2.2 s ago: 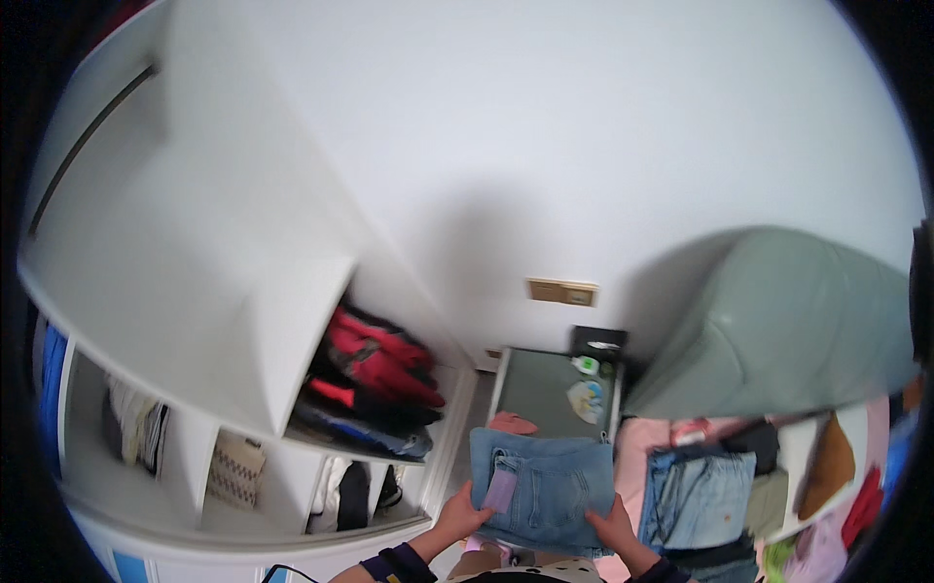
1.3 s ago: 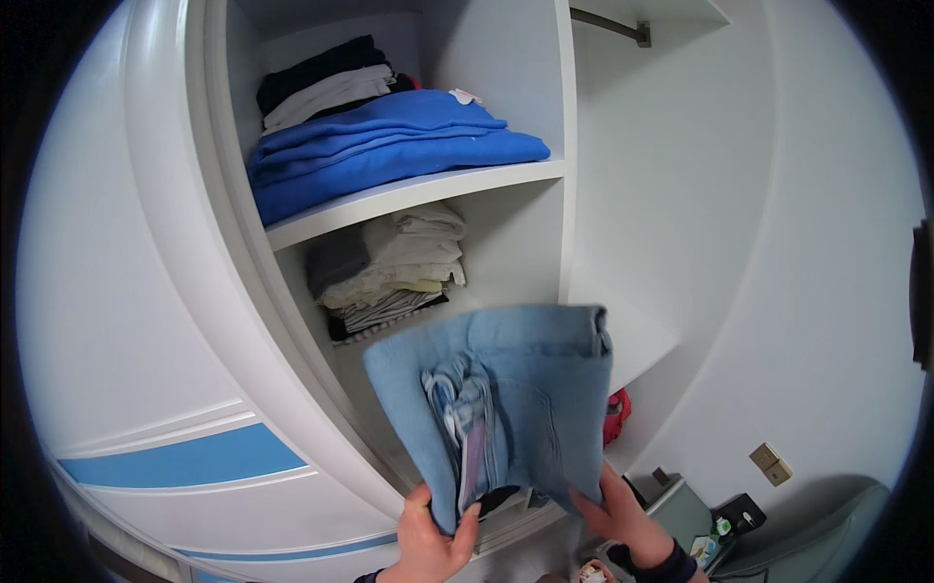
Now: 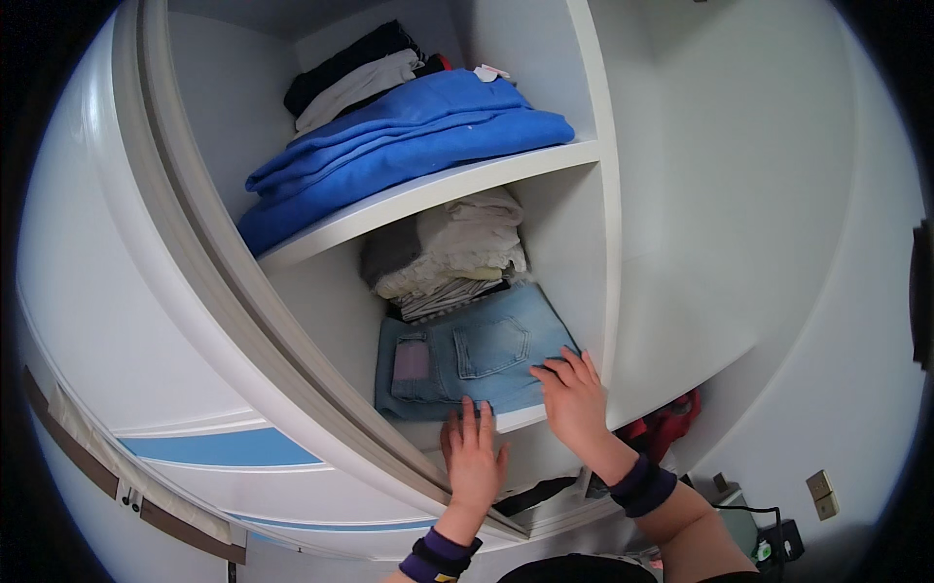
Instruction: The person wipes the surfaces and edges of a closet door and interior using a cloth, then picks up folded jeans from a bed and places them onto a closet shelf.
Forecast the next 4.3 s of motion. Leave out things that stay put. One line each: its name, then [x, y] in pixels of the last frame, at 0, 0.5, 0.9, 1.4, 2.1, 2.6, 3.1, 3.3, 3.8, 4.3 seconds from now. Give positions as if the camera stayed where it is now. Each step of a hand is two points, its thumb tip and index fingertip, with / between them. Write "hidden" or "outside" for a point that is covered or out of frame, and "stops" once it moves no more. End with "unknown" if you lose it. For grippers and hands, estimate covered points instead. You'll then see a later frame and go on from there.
folded jeans with purple patch: [470, 354] [478, 350] [491, 357] stops
left hand: [502, 445]/[482, 404] [537, 490]/[534, 454] [561, 534]/[572, 504] outside/[635, 579] outside unknown
right hand: [546, 395]/[539, 378] [563, 390]/[554, 373] [580, 490]/[589, 464] outside unknown

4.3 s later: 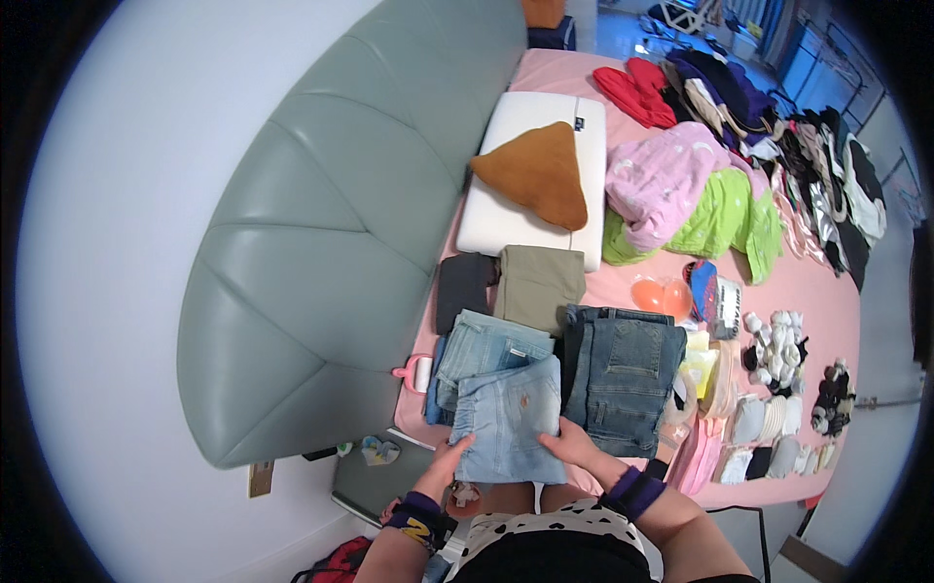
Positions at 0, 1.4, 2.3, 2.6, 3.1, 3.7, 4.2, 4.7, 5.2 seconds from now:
folded light jeans with elastic waist: [509, 423] outside hidden hidden hidden hidden hidden hidden hidden
left hand: [472, 431]/[467, 430] outside unknown
right hand: [540, 443]/[548, 432] outside unknown

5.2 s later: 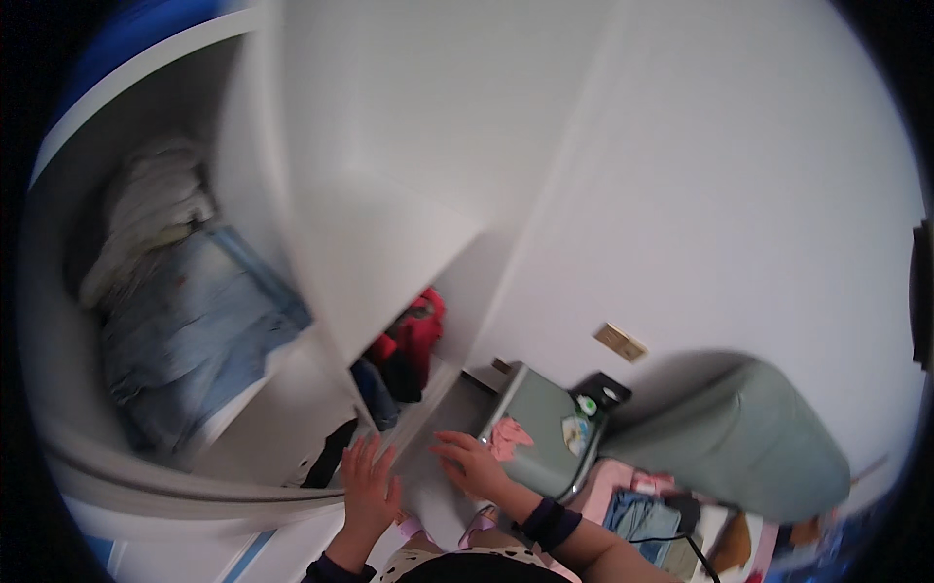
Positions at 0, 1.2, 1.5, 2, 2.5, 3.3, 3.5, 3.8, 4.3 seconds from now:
folded jeans with dark pocket: [644, 519] [644, 519] [632, 547] [640, 547] [646, 551] [645, 524] [615, 498] [545, 456] [378, 399]
left hand: [395, 484]/[394, 452] [644, 550]/[650, 544] [633, 551]/[634, 548] [648, 532]/[627, 531] [666, 512]/[653, 525] [636, 507]/[630, 500] [599, 490]/[592, 479] [500, 482]/[490, 469] [350, 524]/[318, 505]
right hand: [446, 468]/[435, 453] [615, 570]/[610, 580] [621, 567]/[612, 582] [641, 555]/[630, 563] [660, 573]/[657, 573] [655, 568]/[657, 559] [621, 552]/[628, 532] [580, 526]/[579, 496] [491, 467]/[480, 423]

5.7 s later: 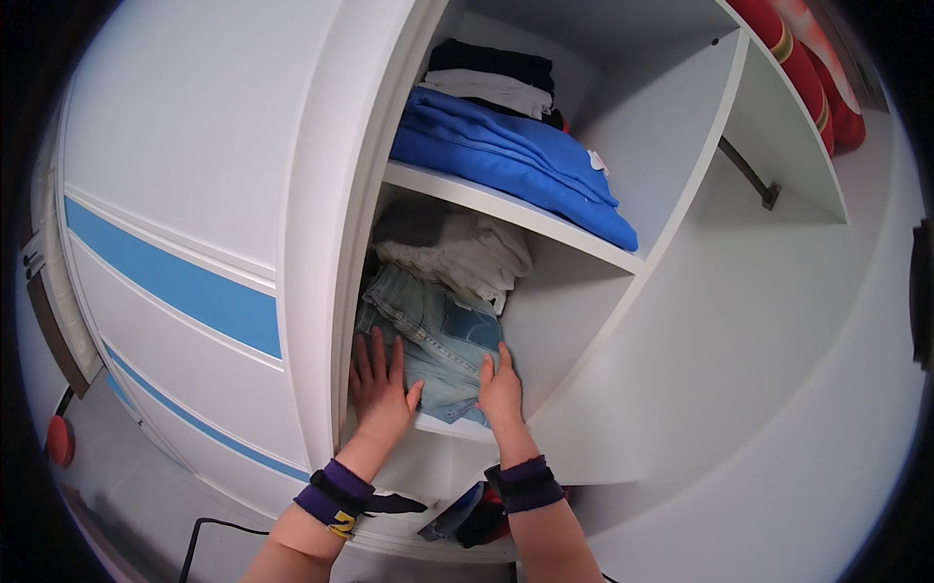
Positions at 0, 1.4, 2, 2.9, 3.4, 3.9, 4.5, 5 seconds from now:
folded jeans with dark pocket: [433, 343] [452, 368] stops
left hand: [420, 387]/[397, 341] outside outside unknown
right hand: [488, 364]/[502, 351] outside outside unknown

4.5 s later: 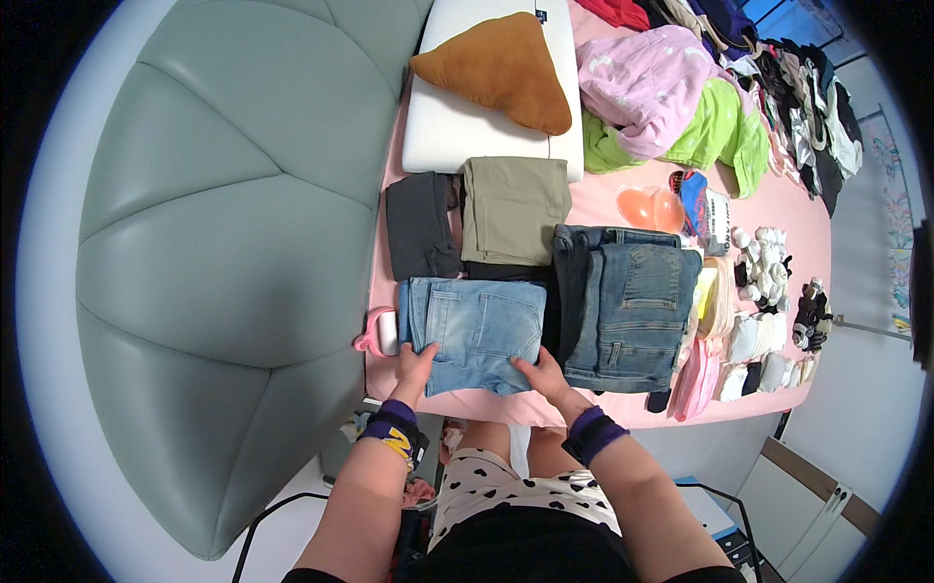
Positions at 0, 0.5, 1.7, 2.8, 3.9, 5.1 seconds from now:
folded faded blue jeans: [476, 335] [483, 386] outside hidden outside outside
left hand: [433, 342]/[418, 345] [435, 398]/[424, 391] outside unknown
right hand: [512, 365]/[524, 352] [524, 404]/[529, 381] [439, 561]/[427, 536] unknown

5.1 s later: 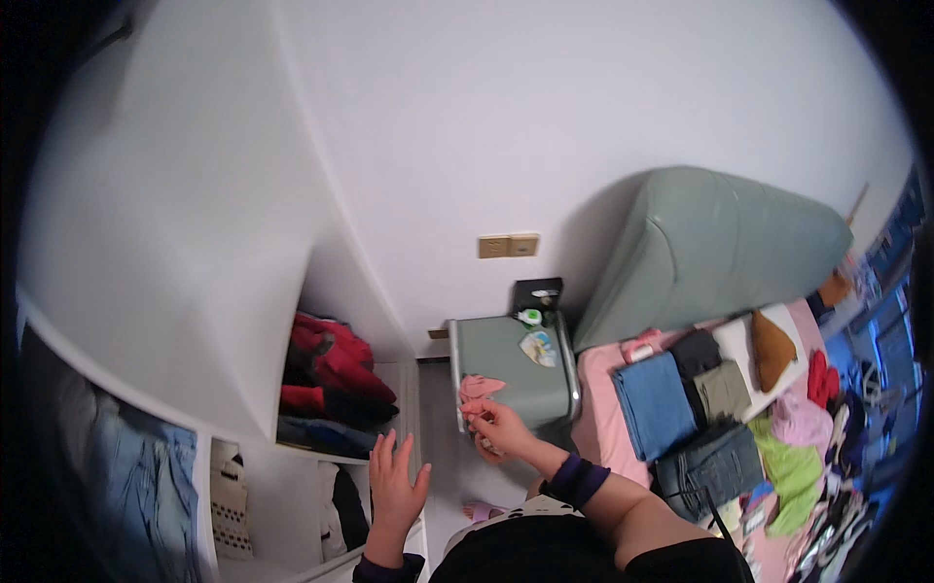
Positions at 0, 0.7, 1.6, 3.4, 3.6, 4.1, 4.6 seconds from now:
folded plain blue jeans: [654, 405] [654, 405] [654, 405] [658, 405] [651, 411] [644, 398] [557, 385]
left hand: [426, 471]/[409, 440] [565, 430]/[570, 405] [631, 381]/[627, 367] [646, 382]/[643, 378] [642, 389]/[636, 383] [620, 391]/[604, 386] [531, 424]/[509, 425]
right hand: [472, 424]/[464, 414] [612, 422]/[613, 414] [648, 444]/[657, 452] [653, 447]/[665, 457] [660, 454]/[661, 457] [672, 429]/[674, 414] [629, 383]/[617, 353]

